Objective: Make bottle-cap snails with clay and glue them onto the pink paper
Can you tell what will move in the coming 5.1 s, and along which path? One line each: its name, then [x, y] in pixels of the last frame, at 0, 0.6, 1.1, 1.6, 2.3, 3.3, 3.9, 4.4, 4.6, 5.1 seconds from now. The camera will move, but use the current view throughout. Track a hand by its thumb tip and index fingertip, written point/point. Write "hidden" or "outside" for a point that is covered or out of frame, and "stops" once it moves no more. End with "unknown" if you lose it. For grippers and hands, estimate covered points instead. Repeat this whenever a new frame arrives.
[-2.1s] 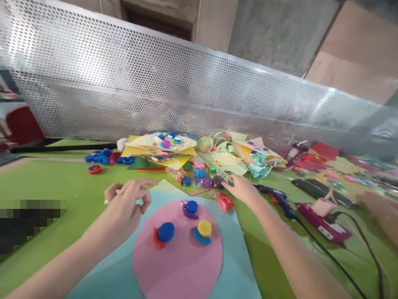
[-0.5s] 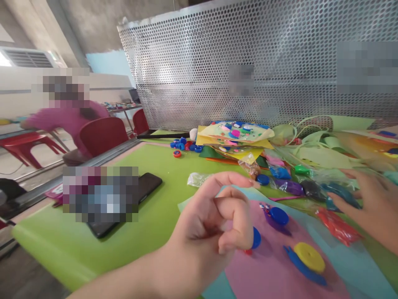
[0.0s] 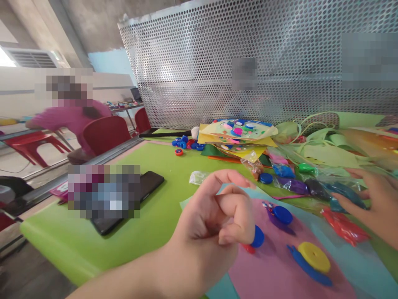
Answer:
teal clay in clear plastic bag: [345, 194] [319, 187] [298, 232] [294, 233] [284, 225] [291, 223] [307, 228] [314, 240] [316, 245] [317, 234]
left hand: [265, 222]/[248, 193] [248, 244]/[258, 198] [249, 220]/[275, 191] [266, 221]/[258, 185] [290, 237]/[281, 218] [247, 210]/[254, 213] [273, 224]/[252, 157] [267, 232]/[237, 161] [269, 237]/[233, 160] [282, 237]/[244, 159]
right hand: [338, 192]/[342, 174] [321, 190]/[331, 162] [304, 246]/[302, 212] [308, 249]/[299, 222] [287, 254]/[326, 283] [300, 245]/[290, 201] [300, 241]/[288, 209] [305, 263]/[299, 228] [303, 254]/[313, 236] [309, 236]/[323, 230]

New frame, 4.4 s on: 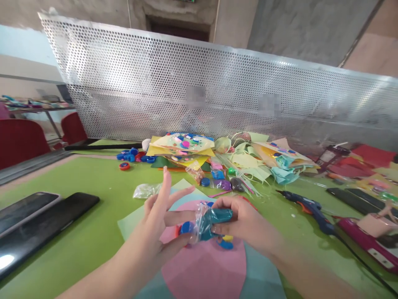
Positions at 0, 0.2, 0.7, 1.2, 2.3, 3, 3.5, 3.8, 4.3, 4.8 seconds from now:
teal clay in clear plastic bag: [213, 220] [214, 224] [215, 216] [216, 218] [221, 210] [213, 221] [221, 204] [226, 198] [227, 196] [208, 221]
small piece of teal clay: hidden hidden hidden hidden [176, 208] [176, 213] [171, 202] [176, 195] [176, 211] [183, 227]
left hand: [188, 225]/[163, 173] [190, 229]/[164, 172] [195, 225]/[177, 170] [193, 227]/[171, 172] [183, 212]/[185, 180] [183, 217]/[184, 181] [177, 200]/[163, 163] [182, 204]/[171, 171] [178, 204]/[188, 196] [199, 228]/[194, 233]
right hand: [207, 238]/[212, 216] [206, 233]/[219, 219] [209, 218]/[223, 213] [208, 235]/[205, 213] [211, 218]/[210, 207] [199, 231]/[200, 222] [208, 205]/[209, 205] [219, 195]/[218, 193] [227, 184]/[224, 182] [207, 213]/[200, 207]

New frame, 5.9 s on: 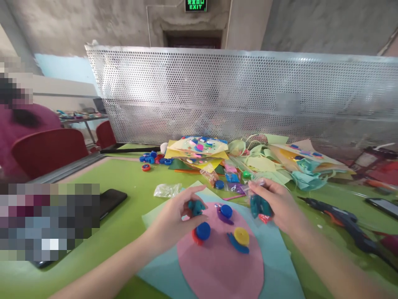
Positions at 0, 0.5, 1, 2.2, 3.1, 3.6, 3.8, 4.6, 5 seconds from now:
teal clay in clear plastic bag: [260, 205] [269, 184] [269, 192] stops
small piece of teal clay: [195, 208] [203, 212] [213, 239] [216, 224] [221, 228] [194, 205] [196, 213] [167, 182] [156, 170]
left hand: [206, 215]/[206, 188] [210, 203]/[215, 204] [224, 237]/[207, 196] [220, 216]/[215, 199] [223, 223]/[217, 202] [200, 192]/[195, 181] [205, 199]/[203, 187] [175, 176]/[179, 171] [162, 166]/[163, 163]
right hand: [248, 181]/[251, 192] [256, 179]/[259, 166] [219, 238]/[210, 228] [225, 222]/[213, 211] [218, 229]/[215, 224] [254, 190]/[247, 180] [237, 199]/[229, 192] [222, 217]/[222, 213] [201, 200]/[200, 199]

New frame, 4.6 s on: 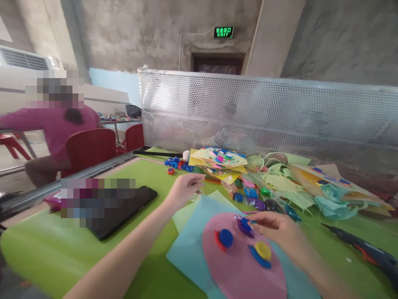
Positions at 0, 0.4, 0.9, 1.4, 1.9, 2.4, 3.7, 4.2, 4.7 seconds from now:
small piece of teal clay: [196, 185] [186, 174] [181, 171] [179, 175] hidden hidden hidden hidden hidden
left hand: [204, 181]/[206, 178] [192, 171]/[192, 168] [187, 172]/[187, 174] [187, 176]/[183, 179] [174, 190]/[173, 186] [176, 199]/[179, 185] [168, 244]/[180, 213] [157, 263]/[165, 222] [137, 243]/[148, 212]
right hand: [249, 224]/[247, 222] [225, 207]/[222, 206] [201, 189]/[202, 186] [231, 178]/[223, 171] [287, 201]/[279, 189] [281, 203]/[280, 195] unknown

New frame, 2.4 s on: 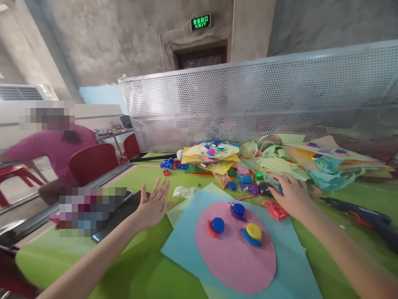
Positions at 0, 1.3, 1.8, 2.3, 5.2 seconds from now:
left hand: [170, 198]/[173, 184] [164, 241]/[171, 211] [155, 258]/[158, 221] [136, 244]/[143, 214] [169, 228]/[165, 208]

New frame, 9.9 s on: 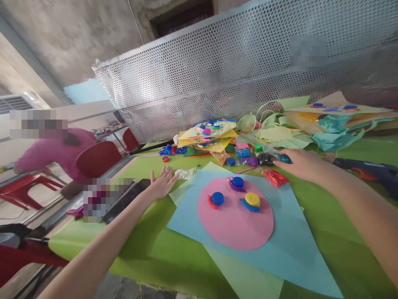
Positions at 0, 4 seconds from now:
left hand: [177, 182]/[176, 173] [174, 145]/[175, 145]

